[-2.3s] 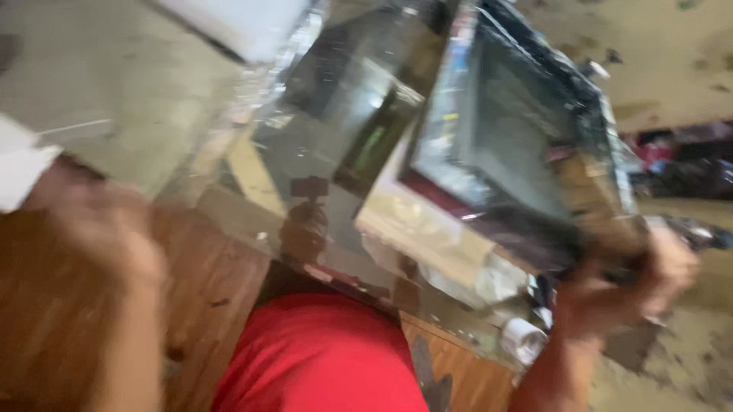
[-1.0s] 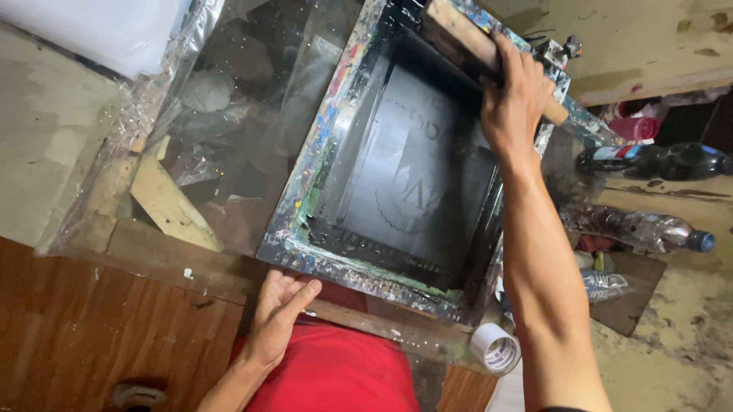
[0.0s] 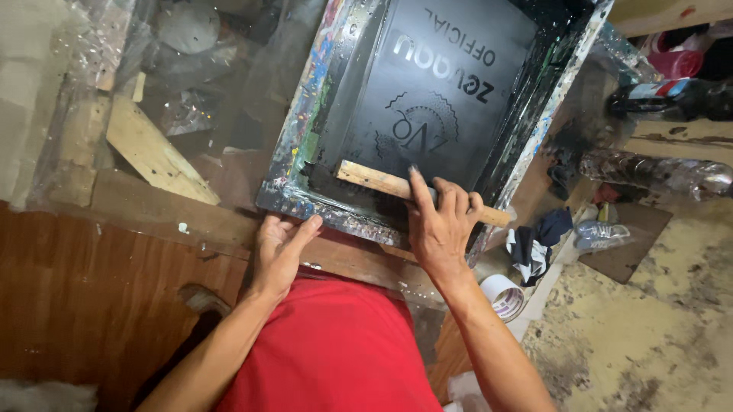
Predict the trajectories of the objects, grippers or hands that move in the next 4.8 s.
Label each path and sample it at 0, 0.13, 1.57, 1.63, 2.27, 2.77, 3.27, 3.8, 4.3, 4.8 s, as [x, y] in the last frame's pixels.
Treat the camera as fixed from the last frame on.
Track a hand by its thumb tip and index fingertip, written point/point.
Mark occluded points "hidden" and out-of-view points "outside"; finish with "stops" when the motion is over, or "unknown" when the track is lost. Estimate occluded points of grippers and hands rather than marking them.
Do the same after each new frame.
paint-stained screen printing frame: [438, 97] [438, 97] hidden hidden hidden [514, 82] [444, 83] [436, 87] [440, 99] [435, 91]
wooden squeegee: [424, 195] [426, 181] hidden hidden hidden [652, 195] [526, 103] outside [427, 204] [449, 130]
clear plastic zip bag: hidden hidden [410, 129] [412, 131] [359, 129] [108, 91] [110, 96] hidden hidden hidden
left hand: [318, 222]/[302, 207] [318, 221]/[304, 206] [321, 190]/[298, 157] [320, 185]/[302, 157] [224, 150]/[208, 152] [0, 205]/outside [332, 268]/[307, 257] [330, 251]/[300, 252] [325, 230]/[311, 222] [322, 228]/[315, 219]

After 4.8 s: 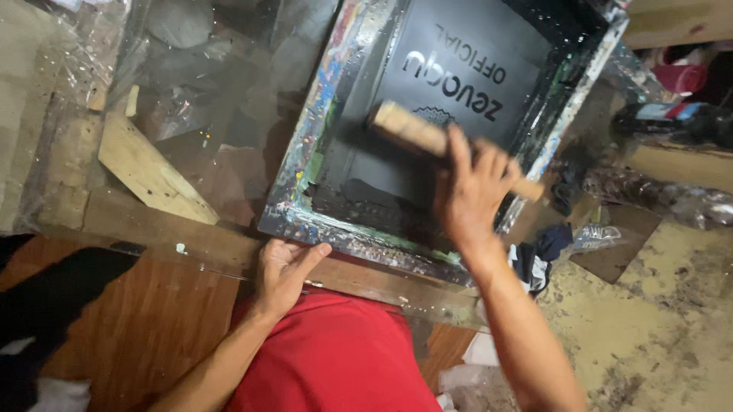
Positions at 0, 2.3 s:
left hand: [322, 246]/[315, 235] outside

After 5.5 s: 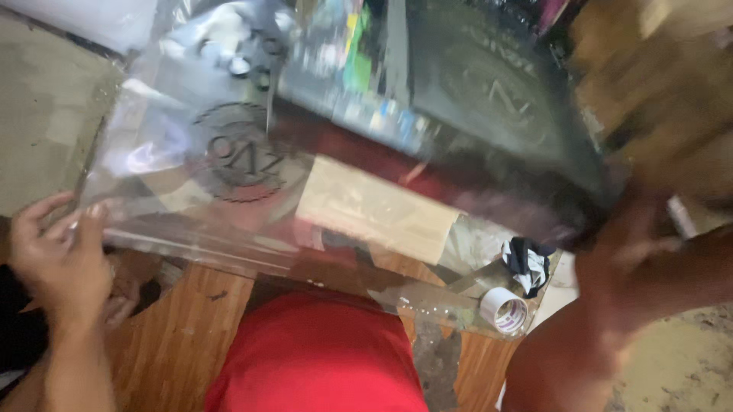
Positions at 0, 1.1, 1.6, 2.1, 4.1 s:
paint-stained screen printing frame: hidden [415, 122] [414, 124] [404, 122] [438, 117]
wooden squeegee: hidden [445, 88] [410, 196] [475, 32] [550, 179]
clear plastic zip bag: [378, 206] hidden hidden hidden [185, 135]
left hand: [106, 211]/[65, 199] [326, 267]/[298, 261] [319, 242]/[310, 234] [317, 238]/[323, 247] [236, 247]/[204, 214]

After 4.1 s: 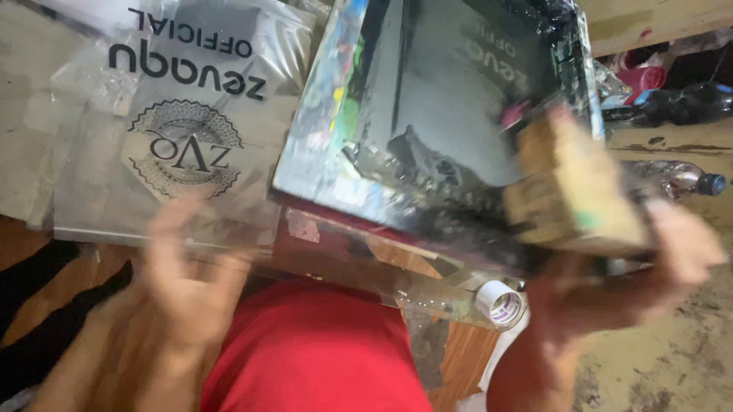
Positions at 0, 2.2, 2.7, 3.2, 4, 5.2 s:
paint-stained screen printing frame: [447, 109] hidden hidden [511, 94] [424, 113] [413, 116]
wooden squeegee: [573, 183] hidden hidden outside [502, 39] [436, 119]
clear plastic zip bag: hidden [409, 135] [406, 137] [255, 123] [177, 149] hidden
left hand: [239, 246]/[203, 210] [321, 186]/[307, 170] [314, 182]/[308, 175] [148, 195]/[123, 178] [329, 259]/[300, 257] [321, 231]/[320, 235]

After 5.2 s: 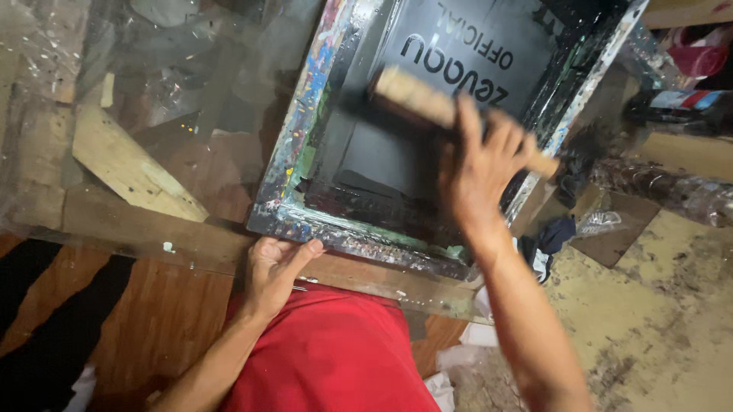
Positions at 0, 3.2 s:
paint-stained screen printing frame: [435, 114] [494, 171]
left hand: [320, 244]/[317, 245] outside
right hand: [444, 146]/[463, 99] [525, 308]/[578, 293]

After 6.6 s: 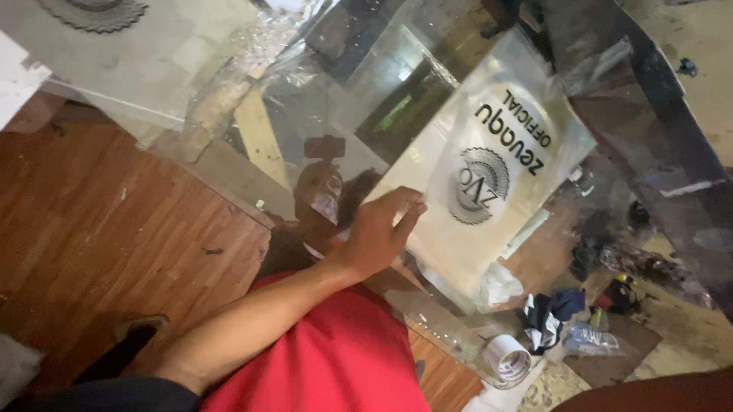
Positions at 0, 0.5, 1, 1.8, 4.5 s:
paint-stained screen printing frame: hidden hidden [571, 154] [511, 159] hidden
clear plastic zip bag: [487, 177] [320, 130] [264, 102] [288, 100] hidden
clear plastic zip bag: hidden [476, 166] [476, 166] hidden [503, 177]
left hand: [423, 208]/[423, 200] [169, 134]/[160, 121] [257, 190]/[206, 158] [394, 254]/[360, 245] [407, 188]/[408, 187]

